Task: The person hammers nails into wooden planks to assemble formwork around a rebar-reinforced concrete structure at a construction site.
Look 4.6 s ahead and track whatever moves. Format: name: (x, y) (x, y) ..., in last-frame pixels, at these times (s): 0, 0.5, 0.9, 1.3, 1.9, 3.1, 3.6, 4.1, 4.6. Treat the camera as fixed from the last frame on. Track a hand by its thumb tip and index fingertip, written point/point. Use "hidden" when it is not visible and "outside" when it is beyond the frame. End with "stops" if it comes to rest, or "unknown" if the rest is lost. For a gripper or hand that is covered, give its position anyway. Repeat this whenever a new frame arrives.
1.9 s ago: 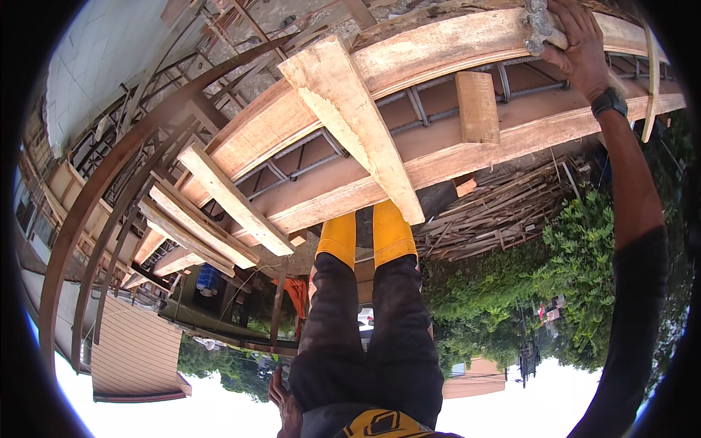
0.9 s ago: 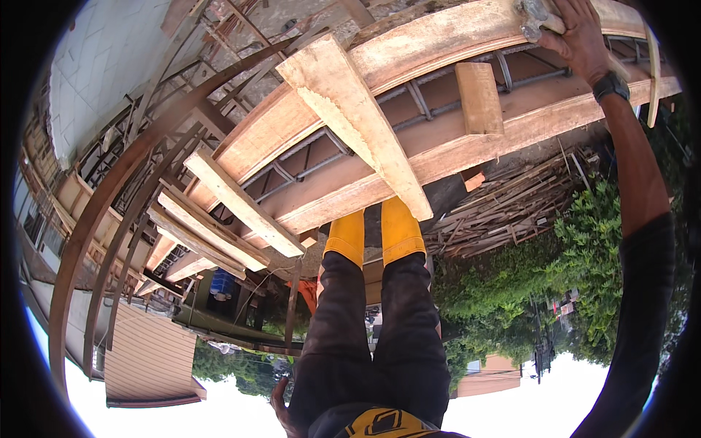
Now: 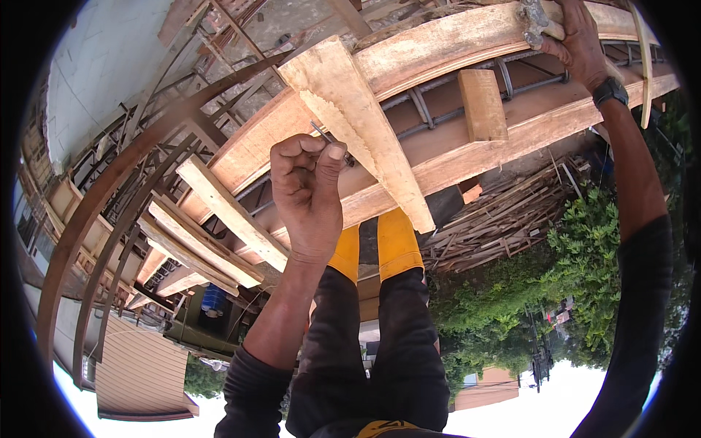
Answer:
ball-peen hammer with wooden handle: (545, 26) (551, 33) (553, 36) (564, 29) (474, 126) (449, 196) (438, 200) (444, 200) (484, 207)
tapered wooden plank: (355, 119) (355, 119) (355, 119) (355, 119) (369, 134) (378, 129) (362, 119) (371, 122) (403, 110)
steel nail: (326, 138) (330, 109) (343, 95) (344, 96) (342, 91) (351, 93) (347, 101) stops
left hand: (339, 153)/(325, 139) (326, 116)/(322, 99) (339, 97)/(339, 90) (351, 96)/(348, 90) (354, 91)/(354, 86) (351, 101)/(362, 80) (323, 55)/(304, 49) (339, 39)/(320, 55) (325, 36)/(344, 50)
right hand: (531, 42)/outside (531, 44)/outside (533, 31)/outside (566, 43)/(577, 28) (483, 172)/(474, 145) (403, 223)/(443, 202) (407, 215)/(438, 198) (410, 215)/(439, 198) (440, 217)/(466, 202)

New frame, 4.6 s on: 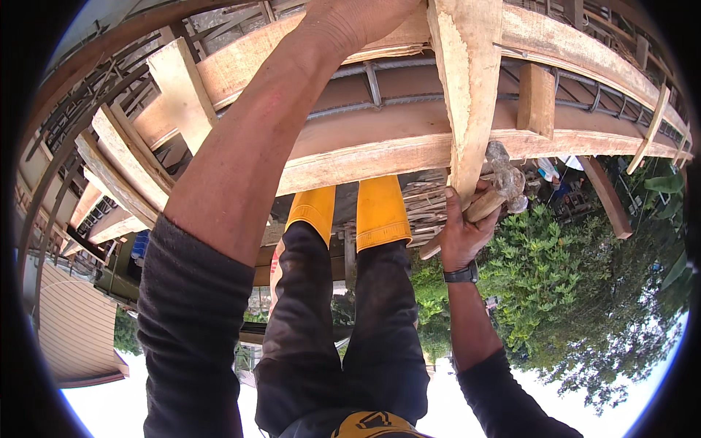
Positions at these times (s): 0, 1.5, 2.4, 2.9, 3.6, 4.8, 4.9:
ball-peen hammer with wooden handle: (495, 193) (467, 184) (502, 201) (530, 173) (513, 160) (488, 122) (486, 122)
tapered wooden plank: (469, 71) (434, 72) (437, 76) (436, 74) (437, 70) (434, 63) (434, 63)
right hand: (448, 191)/(477, 183) (423, 183)/(452, 179) (470, 231)/(480, 211) (524, 216)/(492, 213) (510, 210)/(483, 208) (420, 172)/(470, 149) (421, 170)/(468, 149)

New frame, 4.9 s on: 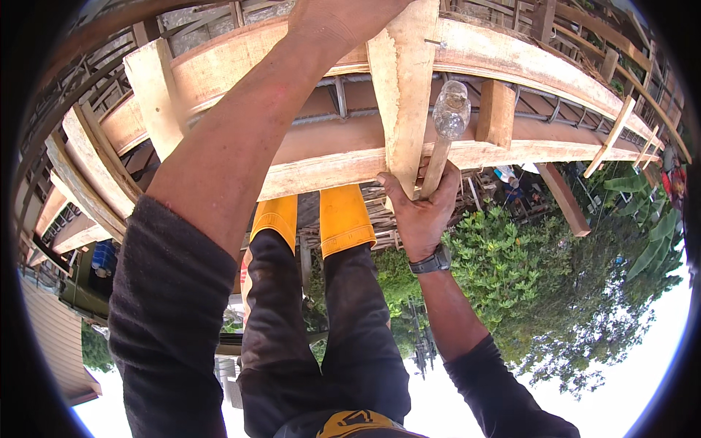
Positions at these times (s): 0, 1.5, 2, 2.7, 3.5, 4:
ball-peen hammer with wooden handle: (446, 134) (533, 175) (502, 116) (541, 170) (447, 148) (552, 155)
left hand: outside (435, 0)/outside outside (437, 6)/outside (426, 5)/outside outside
right hand: (382, 180)/(427, 159) (508, 217)/(481, 185) (516, 184)/(487, 194) (505, 192)/(486, 179) (457, 192)/(467, 171) (527, 198)/(500, 170)

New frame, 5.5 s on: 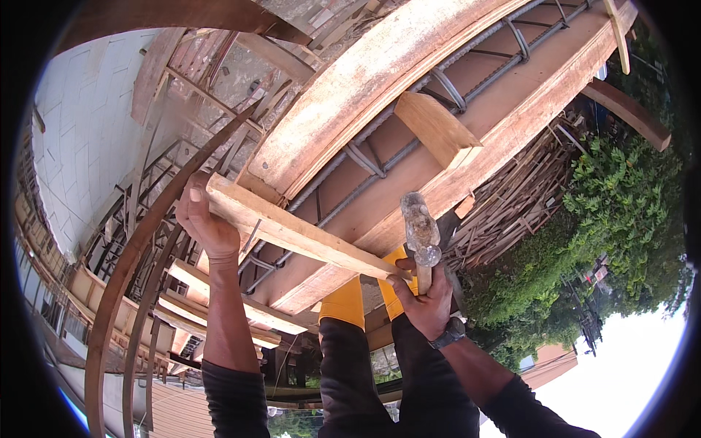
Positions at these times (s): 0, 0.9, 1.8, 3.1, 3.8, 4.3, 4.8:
ball-peen hammer with wooden handle: (423, 243) (440, 240) (391, 209) (372, 201) (351, 170) (421, 185) (417, 208)
tapered wooden plank: (294, 232) (297, 213) (314, 201) (326, 201) (320, 204) (311, 202) (317, 190)
left hand: (195, 182)/(215, 182) (214, 157)/(229, 173) (276, 137)/(255, 138) (277, 135)/(257, 120) (276, 139)/(255, 126) (246, 129)/(255, 138) (233, 130)/(249, 147)
right hand: (390, 281)/(414, 263) (397, 267)/(415, 254) (406, 289)/(420, 249) (385, 263)/(424, 229) (381, 240)/(412, 225) (394, 259)/(419, 238) (384, 260)/(405, 234)

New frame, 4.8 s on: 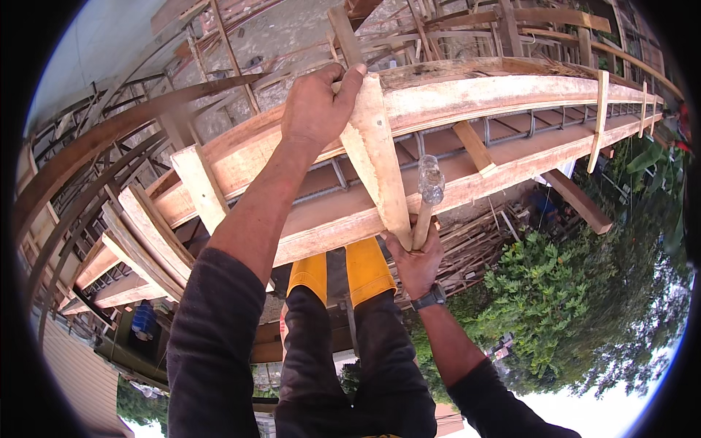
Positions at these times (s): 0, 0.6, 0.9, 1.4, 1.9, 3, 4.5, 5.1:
ball-peen hammer with wooden handle: (428, 201) (433, 207) (421, 204) (411, 200) (412, 199) (410, 200) (420, 204) (416, 187)
tapered wooden plank: (375, 151) (370, 152) (363, 152) (358, 152) (359, 153) (362, 153) (370, 170) (370, 170)
steel nail: hidden hidden hidden hidden hidden (211, 406) hidden (351, 133)
left hand: (363, 68)/(341, 89) (329, 206)/(315, 187) (275, 422)/(262, 404) (268, 429)/(257, 418) (271, 437)/(263, 429) (207, 395)/(203, 390) (339, 144)/(337, 133) (346, 149)/(336, 133)
right hand: (384, 236)/(410, 219) (392, 240)/(420, 227) (387, 239)/(414, 225) (383, 238)/(413, 224) (386, 239)/(415, 224) (384, 240)/(414, 223) (407, 254)/(406, 223) (418, 232)/(417, 220)

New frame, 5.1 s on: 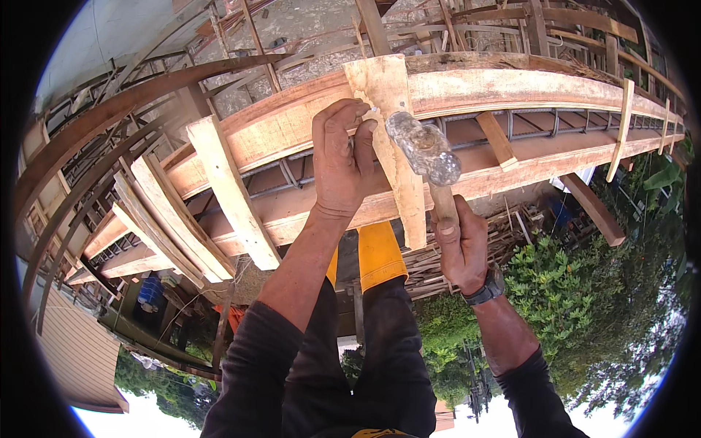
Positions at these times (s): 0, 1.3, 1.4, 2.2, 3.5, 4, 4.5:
ball-peen hammer with wooden handle: (434, 173) (494, 165) (535, 199) (412, 144) (572, 146) (569, 120) (573, 133)
tapered wooden plank: (392, 148) (390, 132) (391, 130) (384, 141) (402, 129) stops
steel nail: (370, 114) (381, 104) (381, 104) hidden hidden hidden hidden
short wooden block: (497, 140) (497, 140) (497, 140) (497, 140) (497, 140) (497, 140) (473, 149)
left hand: (364, 129)/(355, 112) (425, 143)/(387, 151) (425, 143)/(387, 151) (427, 148)/(387, 152) (400, 143)/(373, 133) stops
right hand: (432, 219)/(431, 207) (457, 213)/(456, 202) (463, 225)/(458, 211) (435, 186)/(443, 182) (552, 173)/(556, 177) (553, 142)/(572, 142) (462, 164)/(487, 139)

